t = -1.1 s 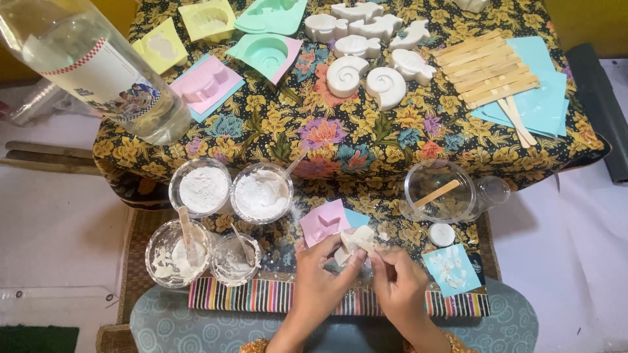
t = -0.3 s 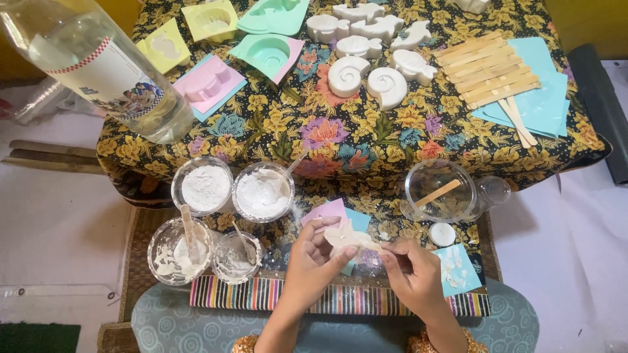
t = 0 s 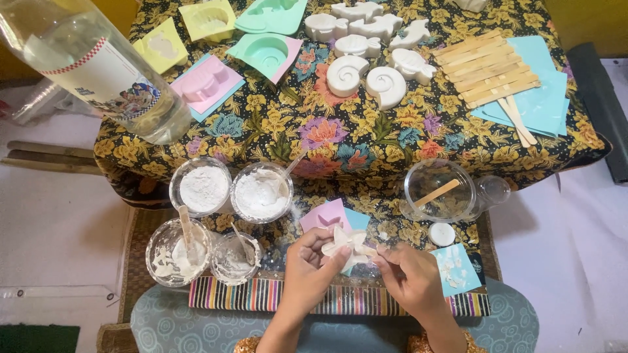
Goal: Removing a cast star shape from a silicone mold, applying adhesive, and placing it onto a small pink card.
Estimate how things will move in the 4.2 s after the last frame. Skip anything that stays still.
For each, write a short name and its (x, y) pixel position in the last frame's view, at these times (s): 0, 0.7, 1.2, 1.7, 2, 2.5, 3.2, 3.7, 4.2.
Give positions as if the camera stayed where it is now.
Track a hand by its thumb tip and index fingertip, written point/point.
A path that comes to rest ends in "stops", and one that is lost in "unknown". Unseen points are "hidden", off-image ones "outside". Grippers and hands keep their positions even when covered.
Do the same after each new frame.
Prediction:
small plaster-coated wooden stick: (369, 252) (367, 245) (370, 242) (368, 254) (364, 260) (378, 237) (367, 244) (380, 233) (380, 233)
left hand: (348, 250)/(340, 242) (357, 250)/(343, 245) (362, 253)/(349, 247) (350, 251)/(347, 235) (353, 254)/(342, 225) (352, 253)/(345, 246) (354, 252)/(339, 239) (358, 256)/(341, 247) (358, 255)/(341, 245)
right hand: (377, 262)/(383, 260) (373, 259)/(379, 261) (376, 254)/(383, 262) (377, 264)/(385, 265) (373, 270)/(377, 266) (384, 250)/(392, 251) (375, 257)/(383, 258) (385, 245)/(392, 252) (388, 247)/(395, 253)

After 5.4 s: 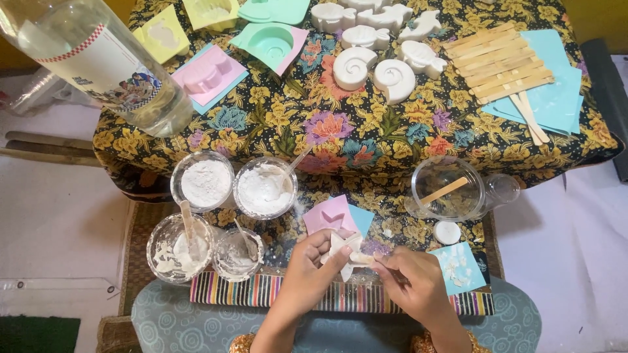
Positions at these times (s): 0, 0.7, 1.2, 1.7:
white plaster star: (343, 253) (348, 241) (360, 248) (355, 243)
small plaster-coated wooden stick: (364, 259) (373, 245) (382, 241) (377, 238)
left hand: (350, 247)/(356, 242) (354, 250)/(357, 234) (365, 258)/(364, 230) (360, 254)/(357, 223)
right hand: (373, 268)/(382, 270) (384, 259)/(387, 255) (391, 252)/(395, 255) (387, 249)/(393, 255)

